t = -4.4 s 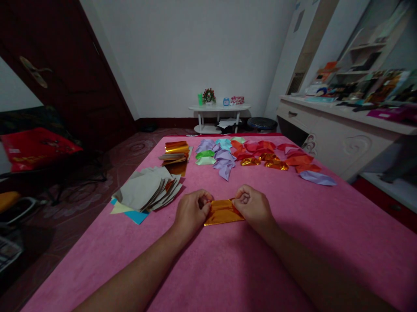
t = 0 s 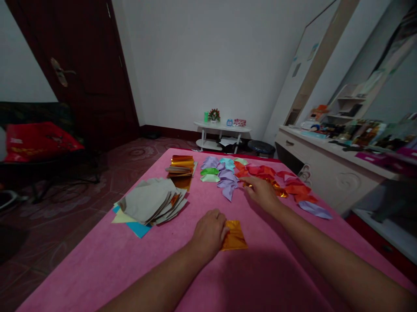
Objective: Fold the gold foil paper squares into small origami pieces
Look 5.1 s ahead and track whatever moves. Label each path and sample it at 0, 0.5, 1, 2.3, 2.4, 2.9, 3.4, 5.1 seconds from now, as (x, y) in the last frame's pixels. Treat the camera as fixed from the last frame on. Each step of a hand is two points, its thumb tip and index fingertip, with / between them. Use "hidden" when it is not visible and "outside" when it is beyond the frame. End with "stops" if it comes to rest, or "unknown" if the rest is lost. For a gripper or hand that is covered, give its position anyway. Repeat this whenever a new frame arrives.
gold foil paper square: (233, 236) (233, 237) (233, 236) (240, 234) (221, 235) (216, 235) (225, 234) (230, 211)
lavender origami piece: (227, 189) (228, 189) (295, 170) (280, 179) stops
right hand: (247, 186)/(239, 179) (239, 186)/(238, 188) (307, 170)/(307, 171) (207, 232)/(218, 207) (214, 240)/(223, 213) (227, 240)/(222, 215) (230, 229)/(229, 215) (214, 219)/(213, 222)

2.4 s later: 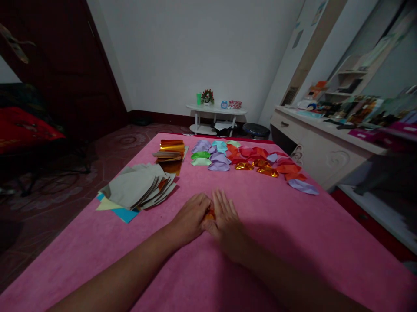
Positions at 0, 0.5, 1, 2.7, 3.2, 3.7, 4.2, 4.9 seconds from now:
gold foil paper square: (210, 215) (206, 216) (214, 214) (217, 192) (213, 189) (213, 196) (211, 200) (209, 192)
left hand: (218, 221)/(214, 211) (218, 230)/(210, 213) (218, 236)/(213, 202) (206, 194)/(206, 203) (204, 191)/(201, 206) (205, 194)/(206, 206) (196, 188)/(195, 196) (203, 193)/(212, 198)
right hand: (203, 220)/(213, 194) (216, 219)/(212, 196) (219, 209)/(219, 196) (201, 201)/(201, 203) (227, 189)/(231, 209) (220, 193)/(222, 206) (220, 196)/(224, 212) (226, 197)/(214, 187)

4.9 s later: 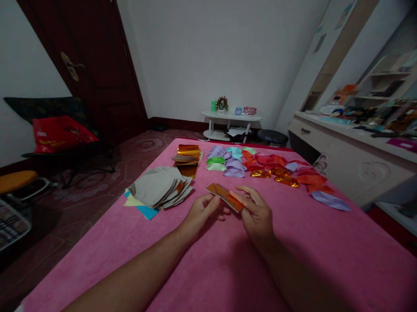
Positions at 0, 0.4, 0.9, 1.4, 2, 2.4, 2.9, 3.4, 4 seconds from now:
gold foil paper square: (225, 198) (224, 194) (227, 200) (215, 205) (235, 205) (231, 213) (232, 207) (230, 209) (228, 211)
left hand: (221, 198)/(228, 204) (223, 198)/(220, 206) (221, 198)/(224, 204) (215, 199)/(208, 185) (215, 201)/(223, 193) (217, 224)/(229, 225) (226, 220)/(227, 224) (220, 214)/(220, 196) (222, 218)/(214, 185)
right hand: (243, 205)/(231, 193) (242, 201)/(234, 190) (237, 199)/(234, 195) (215, 227)/(221, 193) (242, 194)/(245, 187) (241, 200)/(244, 183) (248, 237)/(243, 229) (243, 220)/(245, 210) (238, 216)/(243, 216)

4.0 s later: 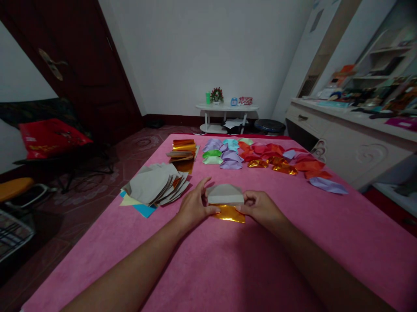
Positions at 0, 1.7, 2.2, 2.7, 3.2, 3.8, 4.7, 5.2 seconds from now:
gold foil paper square: (226, 203) (231, 181) (224, 194) (227, 185) (224, 198) (216, 190) (219, 196) (232, 190)
left hand: (220, 211)/(211, 179) (215, 191)/(215, 196) (208, 183)/(210, 199) (223, 193)/(223, 199) (214, 199)/(212, 197) (209, 187)/(201, 187) (213, 191)/(212, 187) (217, 193)/(220, 183)

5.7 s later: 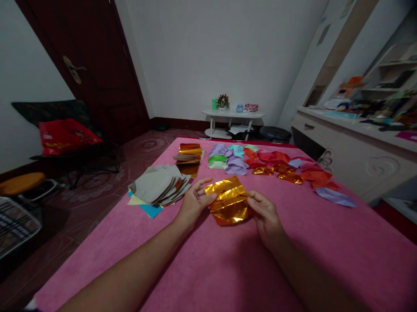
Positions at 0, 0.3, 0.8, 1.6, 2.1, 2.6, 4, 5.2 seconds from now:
gold foil paper square: (229, 201) (234, 210) (229, 203) (229, 198) (228, 199) (230, 186) (229, 206) (229, 202)
left hand: (219, 195)/(213, 180) (225, 202)/(224, 190) (220, 199)/(221, 188) (226, 208)/(224, 191) (223, 202)/(224, 195) (233, 210)/(235, 203) (213, 231)/(226, 225) (222, 222)/(232, 219)
right hand: (248, 198)/(243, 196) (248, 195)/(249, 191) (241, 201)/(241, 197) (239, 205)/(241, 195) (239, 203)/(240, 195) (238, 212)/(223, 196) (239, 220)/(241, 226) (236, 223)/(231, 219)

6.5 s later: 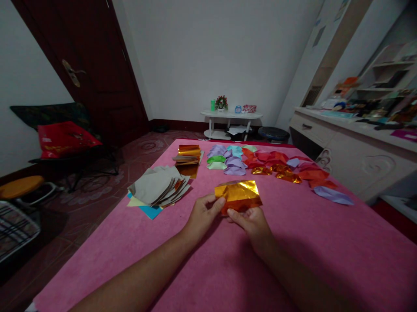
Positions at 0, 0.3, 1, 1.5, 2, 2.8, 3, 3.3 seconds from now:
gold foil paper square: (238, 197) (229, 198) (236, 200) (226, 199) (226, 198) (228, 201) stops
left hand: (226, 199)/(231, 205) (220, 195)/(219, 205) (227, 206)/(222, 185) (226, 206)/(222, 193) (223, 202)/(224, 199) (222, 202)/(218, 196) (222, 204)/(219, 196) (220, 203)/(220, 202)
right hand: (229, 208)/(229, 201) (239, 203)/(238, 192) (243, 197)/(252, 186) (234, 208)/(235, 195) (235, 204)/(235, 198) (239, 202)/(246, 196) (238, 203)/(241, 195) (238, 203)/(238, 196)

